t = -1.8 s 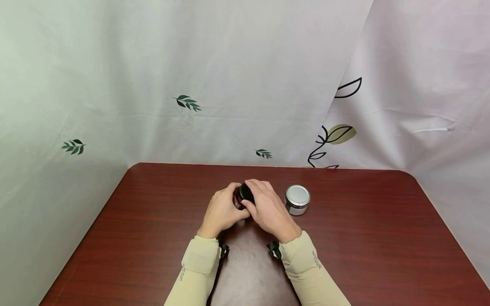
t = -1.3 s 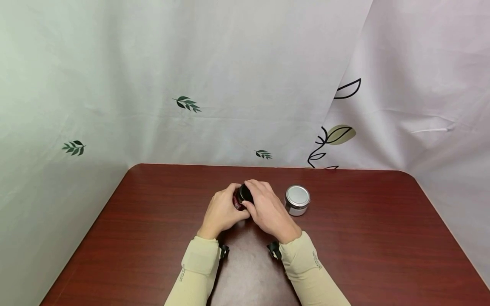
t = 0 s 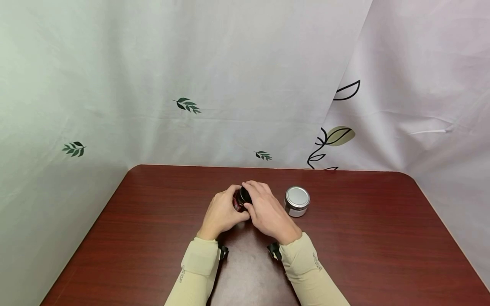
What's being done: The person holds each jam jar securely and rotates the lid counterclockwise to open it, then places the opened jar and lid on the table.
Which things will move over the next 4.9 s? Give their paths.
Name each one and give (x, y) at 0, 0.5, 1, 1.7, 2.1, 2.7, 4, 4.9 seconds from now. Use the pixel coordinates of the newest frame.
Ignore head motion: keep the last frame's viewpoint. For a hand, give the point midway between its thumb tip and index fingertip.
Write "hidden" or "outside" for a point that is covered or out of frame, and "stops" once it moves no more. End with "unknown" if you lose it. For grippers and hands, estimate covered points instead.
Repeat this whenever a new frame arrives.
black jar lid with white inside: (247, 195) (246, 195) (246, 194) (247, 193) (247, 192) (249, 191) (253, 188) (255, 189)

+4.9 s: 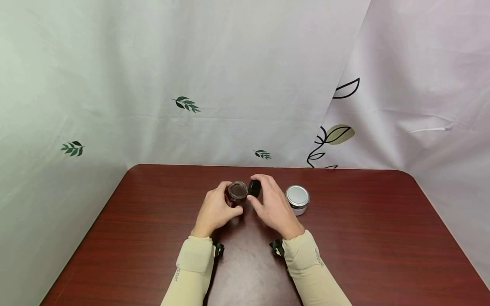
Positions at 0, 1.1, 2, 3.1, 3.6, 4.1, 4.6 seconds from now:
black jar lid with white inside: (254, 188) (254, 191) (255, 194) (252, 197) stops
right hand: (247, 188) (248, 191) (249, 194) (248, 196) (248, 198) stops

